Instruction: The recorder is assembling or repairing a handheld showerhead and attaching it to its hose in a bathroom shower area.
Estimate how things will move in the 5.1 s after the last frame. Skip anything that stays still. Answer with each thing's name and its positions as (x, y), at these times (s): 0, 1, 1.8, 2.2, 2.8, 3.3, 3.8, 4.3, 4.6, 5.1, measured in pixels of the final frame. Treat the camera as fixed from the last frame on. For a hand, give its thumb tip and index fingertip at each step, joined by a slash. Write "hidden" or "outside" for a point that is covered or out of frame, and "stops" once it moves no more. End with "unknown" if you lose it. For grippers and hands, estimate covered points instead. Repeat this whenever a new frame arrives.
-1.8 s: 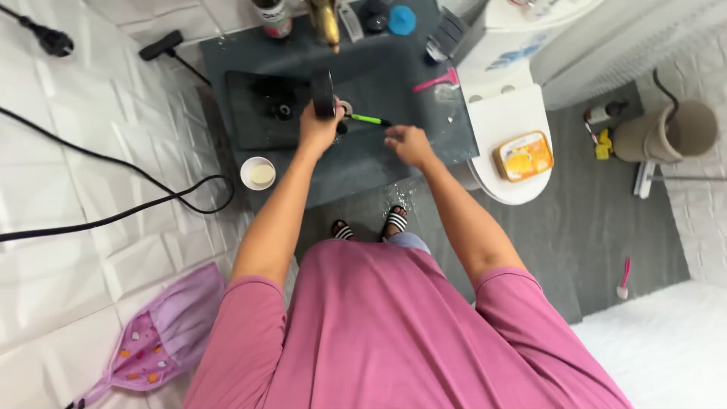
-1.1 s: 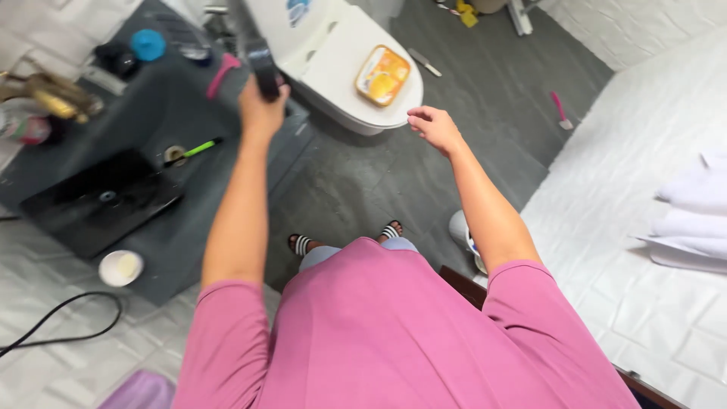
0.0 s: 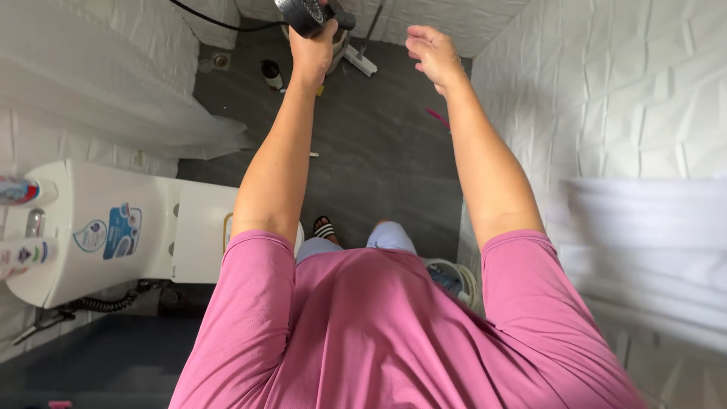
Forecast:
black handheld showerhead: (311, 15) outside outside outside outside outside outside outside outside outside
black shower hose: (222, 24) (222, 24) outside outside outside outside outside outside outside outside
left hand: (334, 22)/(324, 7) outside (310, 4)/outside outside outside outside outside outside outside outside
right hand: (409, 40)/(409, 27) (403, 5)/outside (358, 16)/(358, 7) outside outside outside outside outside outside outside

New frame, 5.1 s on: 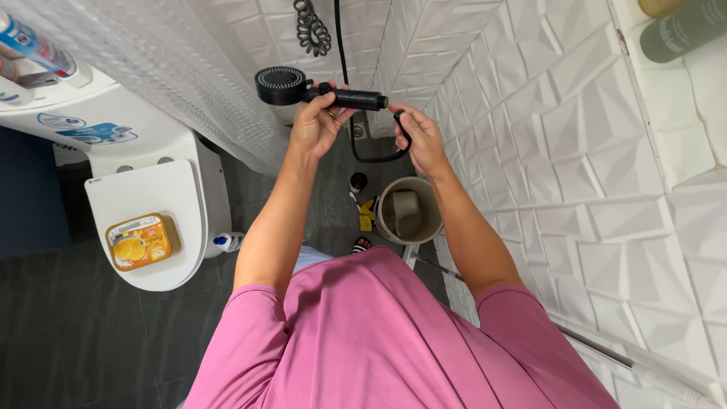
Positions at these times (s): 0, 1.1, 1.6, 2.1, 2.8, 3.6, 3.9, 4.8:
black handheld showerhead: (311, 92) (311, 81) (315, 87) (311, 82) (346, 69) (319, 85) (309, 87) (290, 93)
black shower hose: (356, 153) (363, 147) (346, 62) (337, 64) (379, 147) (382, 163) (350, 67) (340, 69)
left hand: (330, 94)/(320, 84) (340, 94)/(324, 76) (348, 103)/(330, 85) (356, 100)/(353, 91) (392, 118)/(375, 112) (335, 76)/(348, 97) (334, 78)/(348, 98) (334, 88)/(343, 109)
right hand: (402, 112)/(391, 108) (391, 128)/(395, 122) (395, 135)/(397, 128) (383, 139)/(385, 126) (398, 128)/(395, 104) (391, 136)/(397, 125) (394, 138)/(400, 130) (385, 147)/(390, 137)

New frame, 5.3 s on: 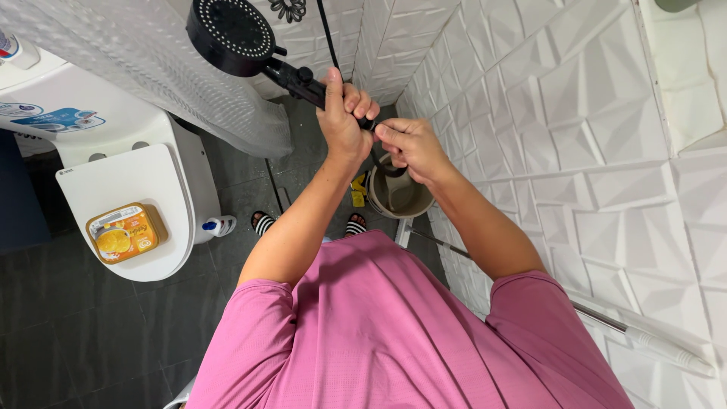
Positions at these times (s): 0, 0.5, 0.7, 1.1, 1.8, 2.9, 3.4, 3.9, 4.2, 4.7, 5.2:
black handheld showerhead: (277, 69) (299, 56) (283, 55) (287, 67) (299, 63) (303, 68) (301, 69) (299, 67) (303, 67) (304, 87) (317, 87)
black shower hose: (376, 162) (377, 169) (375, 164) (333, 54) (377, 159) (381, 158) (381, 157) (380, 157) (377, 160) (328, 56) (324, 51)
left hand: (328, 71)/(336, 92) (319, 82)/(347, 81) (309, 78)/(337, 79) (315, 84)/(343, 87) (324, 85)/(350, 88) (326, 85)/(350, 92) (325, 85)/(349, 93) (324, 83)/(348, 90) (326, 84)/(349, 93) (345, 75)/(340, 90) (355, 81)/(349, 97)
right hand: (381, 126)/(376, 137) (390, 133)/(375, 125) (381, 134)/(380, 117) (376, 131)/(387, 118) (379, 128)/(384, 119) (378, 131)/(382, 121) (378, 128)/(375, 123) (379, 124)/(378, 125) (378, 124)/(375, 134) (369, 130)/(379, 120) (375, 132)/(381, 130)

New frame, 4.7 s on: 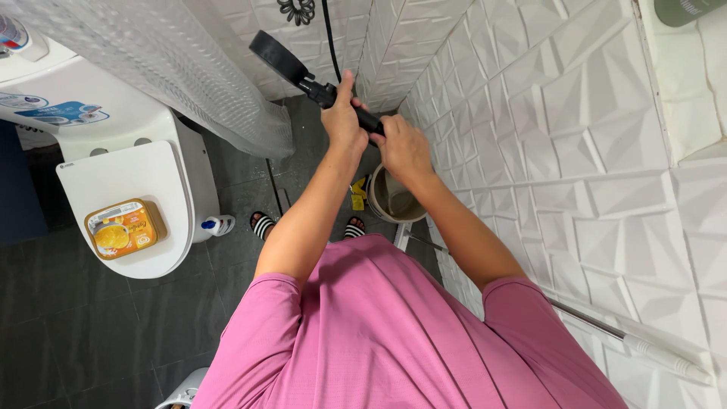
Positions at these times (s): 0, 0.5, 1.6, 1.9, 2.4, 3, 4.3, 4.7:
black handheld showerhead: (308, 84) (321, 85) (343, 75) (337, 84) (365, 73) (291, 68) (278, 46) (318, 72)
black shower hose: (333, 55) (329, 50) (367, 186) (335, 119) (353, 187) (330, 49) (314, 101) (297, 172)
left hand: (349, 74)/(343, 89) (360, 80)/(353, 96) (381, 108)/(362, 110) (374, 94)/(363, 105) (392, 119)/(372, 117) (330, 73)/(318, 87) (271, 61)/(291, 71) (310, 86)/(327, 96)
right hand: (372, 129)/(382, 120) (377, 132)/(383, 131) (355, 159)/(368, 161) (365, 144)/(371, 144) (358, 169)/(375, 171) (352, 144)/(354, 148) (362, 88)/(364, 81) (356, 92)/(358, 84)

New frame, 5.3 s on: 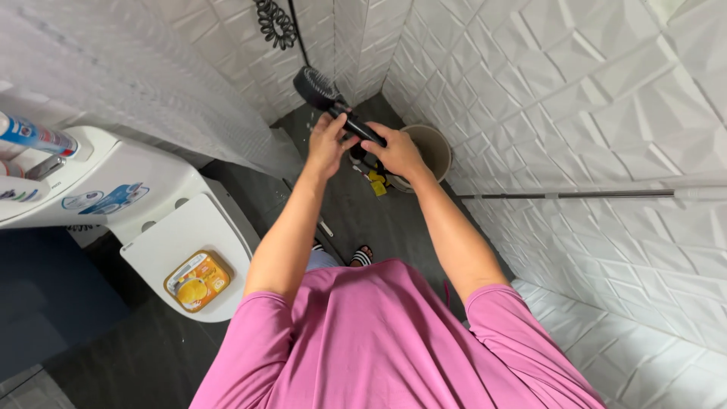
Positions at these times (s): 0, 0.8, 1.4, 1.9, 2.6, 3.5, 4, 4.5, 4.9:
black handheld showerhead: (335, 108) (315, 168) (337, 148) (334, 141) (321, 148) (320, 154) (321, 157) (326, 117) (430, 28)
black shower hose: (304, 57) (315, 126) (345, 75) (364, 76) (329, 79) (322, 83) (357, 92) (340, 89) (371, 155)
left hand: (338, 115)/(340, 113) (330, 165)/(324, 160) (355, 145)/(337, 143) (350, 140)/(328, 136) (338, 147)/(320, 139) (339, 154)/(323, 147) (340, 155)/(320, 150) (333, 150)/(310, 142) (327, 93)/(314, 85)
right hand: (361, 142)/(366, 120) (342, 142)/(340, 126) (357, 133)/(347, 129) (348, 132)/(336, 123) (328, 138)/(330, 140) (328, 148)/(330, 150) (329, 149)/(329, 149) (359, 143)/(357, 126) (427, 80)/(427, 64)

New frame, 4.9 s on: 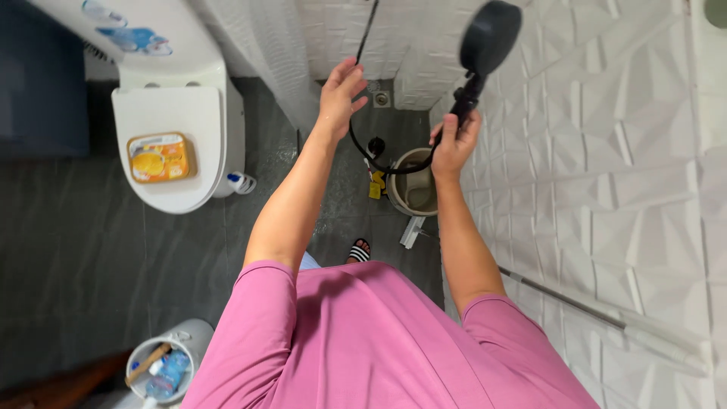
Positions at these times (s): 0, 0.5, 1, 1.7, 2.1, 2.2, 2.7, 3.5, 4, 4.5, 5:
black handheld showerhead: (477, 74) (466, 126) (465, 42) (393, 74) (403, 15) (416, 1) (476, 157) (444, 261) (355, 158) (340, 140) (319, 127)
black shower hose: (361, 150) (429, 102) (367, 105) (340, 23) (343, 83) (333, 89) (347, 78) (378, 139) (382, 75) (355, 75) (359, 88)
left hand: (358, 71)/(354, 58) (438, 3)/outside (412, 96)/(441, 55) (349, 81)/(370, 50) (359, 46)/(377, 10) (377, 43)/(391, 3) (428, 172)/(450, 149) (400, 261)/(417, 250) (350, 178)/(349, 168) (348, 174)/(347, 160) (332, 145)/(315, 132)
right hand: (447, 116)/(457, 103) (454, 154)/(475, 144) (427, 61)/(447, 60) outside (459, 109)/(456, 108) (459, 130)/(459, 130) (466, 203)/(463, 198) (434, 266)/(453, 261) (383, 237)/(402, 223) (338, 186)/(352, 158) (345, 165)/(353, 144)

